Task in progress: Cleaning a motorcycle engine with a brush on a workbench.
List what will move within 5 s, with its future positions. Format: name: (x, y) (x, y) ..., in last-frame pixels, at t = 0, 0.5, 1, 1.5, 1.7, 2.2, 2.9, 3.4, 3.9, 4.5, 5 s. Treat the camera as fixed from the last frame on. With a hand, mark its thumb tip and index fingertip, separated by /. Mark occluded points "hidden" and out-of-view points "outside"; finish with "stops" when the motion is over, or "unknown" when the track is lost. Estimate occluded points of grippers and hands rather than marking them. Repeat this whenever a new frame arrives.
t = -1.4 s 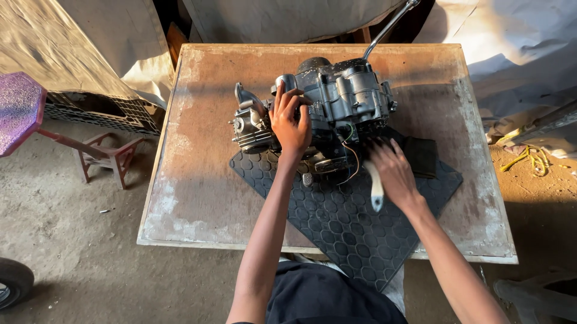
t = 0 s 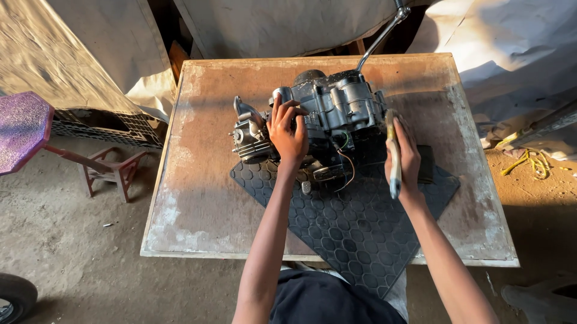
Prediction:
paintbrush with pale handle: (394, 155) (370, 174) (400, 147) (375, 176) (401, 154) (419, 156) (417, 152) (405, 160) (397, 161) (403, 155) (401, 155)
right hand: (387, 138)/(395, 116) (373, 156)/(367, 137) (392, 136)/(395, 115) (363, 165)/(363, 147) (378, 148)/(376, 134) (395, 147)/(396, 135) (396, 145)/(398, 130) (389, 153)/(389, 141) (382, 149)/(384, 136) (385, 148)/(385, 136) (383, 147)/(381, 135)

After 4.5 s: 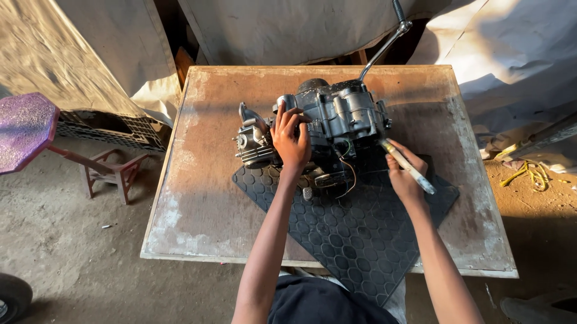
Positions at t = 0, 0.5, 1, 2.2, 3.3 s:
paintbrush with pale handle: (405, 163) (403, 163) (388, 171) (381, 171) (395, 157)
right hand: (387, 155)/(388, 143) (385, 154)/(383, 142) (378, 161)/(371, 150) (368, 165)/(366, 153) (385, 169)/(385, 154)

